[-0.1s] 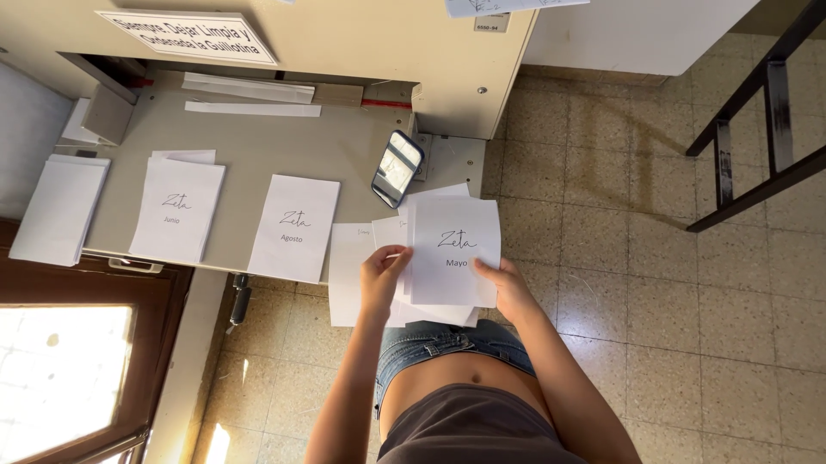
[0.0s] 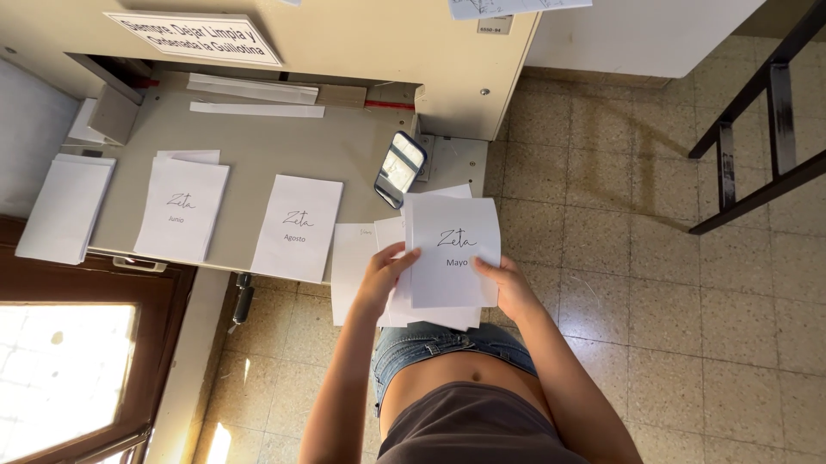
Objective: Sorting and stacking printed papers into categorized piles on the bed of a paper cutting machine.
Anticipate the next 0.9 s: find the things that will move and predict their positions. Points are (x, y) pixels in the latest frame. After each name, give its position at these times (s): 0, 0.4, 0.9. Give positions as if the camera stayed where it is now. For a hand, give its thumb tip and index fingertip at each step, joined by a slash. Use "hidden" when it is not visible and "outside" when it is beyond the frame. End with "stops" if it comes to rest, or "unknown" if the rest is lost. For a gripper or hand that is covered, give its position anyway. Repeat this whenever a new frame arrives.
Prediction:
bunch of white sheets with "Zeta Mayo" cover: (453, 253) (452, 243) (527, 244)
left hand: (416, 252)/(413, 246) (440, 260)/(436, 248) (426, 206)/(388, 187)
right hand: (468, 255)/(467, 255) (468, 258)/(477, 243) (526, 265)/(538, 254)

